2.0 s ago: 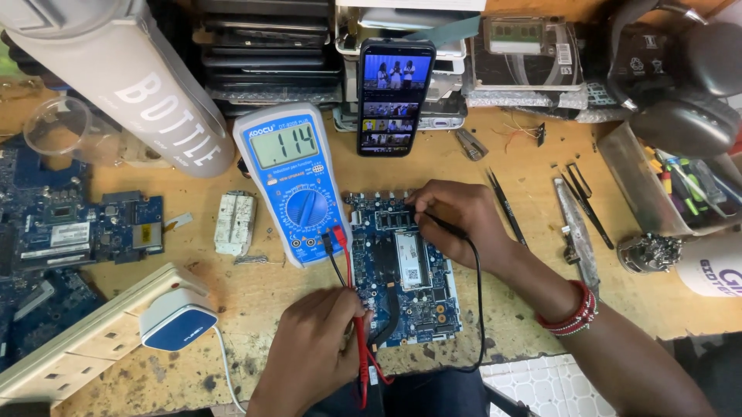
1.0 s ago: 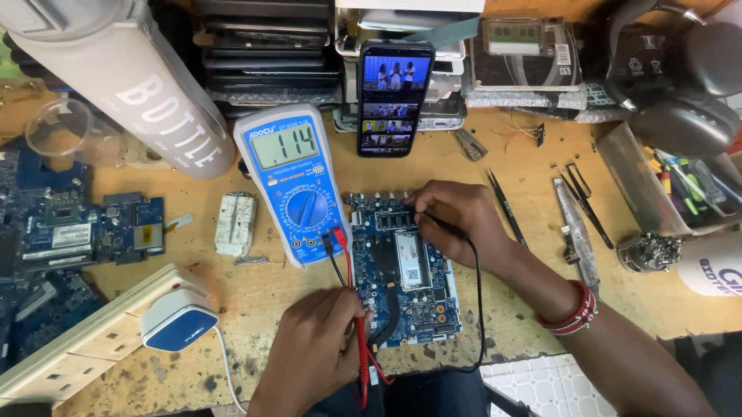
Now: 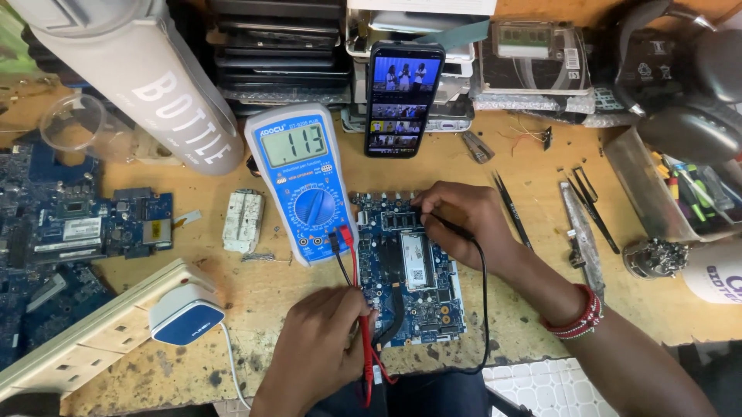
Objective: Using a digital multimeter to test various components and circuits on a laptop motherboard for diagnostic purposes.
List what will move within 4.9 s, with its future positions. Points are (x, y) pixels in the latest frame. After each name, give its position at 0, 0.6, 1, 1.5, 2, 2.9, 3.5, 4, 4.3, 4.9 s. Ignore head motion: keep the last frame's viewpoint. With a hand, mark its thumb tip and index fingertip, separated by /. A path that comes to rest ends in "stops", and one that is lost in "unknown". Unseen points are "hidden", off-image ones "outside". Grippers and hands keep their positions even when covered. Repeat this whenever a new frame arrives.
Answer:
black multimeter probe: (453, 228) (469, 211) (467, 213) stops
right hand: (424, 215)/(425, 215) (449, 202)/(438, 205) (444, 205)/(437, 209) (446, 207)/(437, 214) (445, 207)/(435, 213) (442, 210)/(435, 212) (428, 211)/(431, 210) stops

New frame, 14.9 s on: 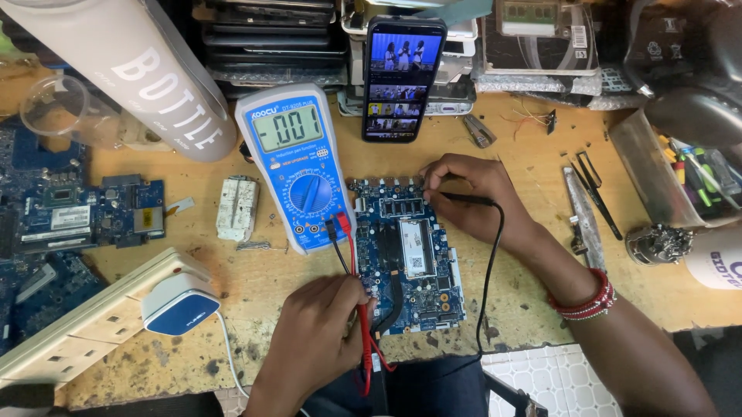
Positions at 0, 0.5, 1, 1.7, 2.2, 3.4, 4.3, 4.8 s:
black multimeter probe: (465, 198) (465, 199) (466, 198) (467, 161) stops
right hand: (424, 193)/(430, 195) (424, 194)/(430, 196) (424, 192)/(432, 192) (426, 175)/(432, 176) stops

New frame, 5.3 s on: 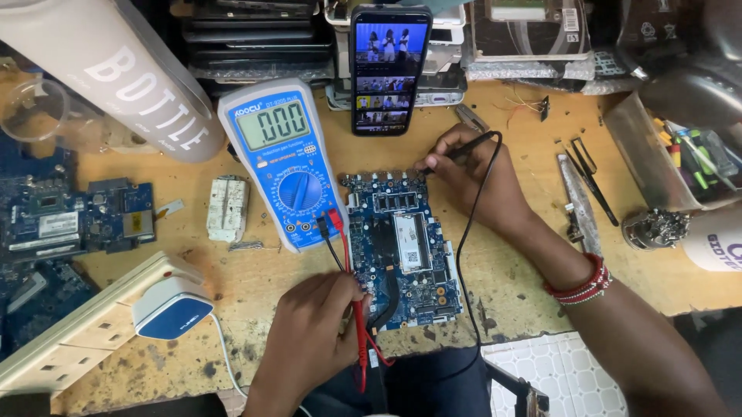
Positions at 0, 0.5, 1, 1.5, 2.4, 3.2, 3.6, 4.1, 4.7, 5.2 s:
right hand: (424, 158)/(433, 157) (421, 162)/(429, 164) (418, 164)/(426, 168) stops

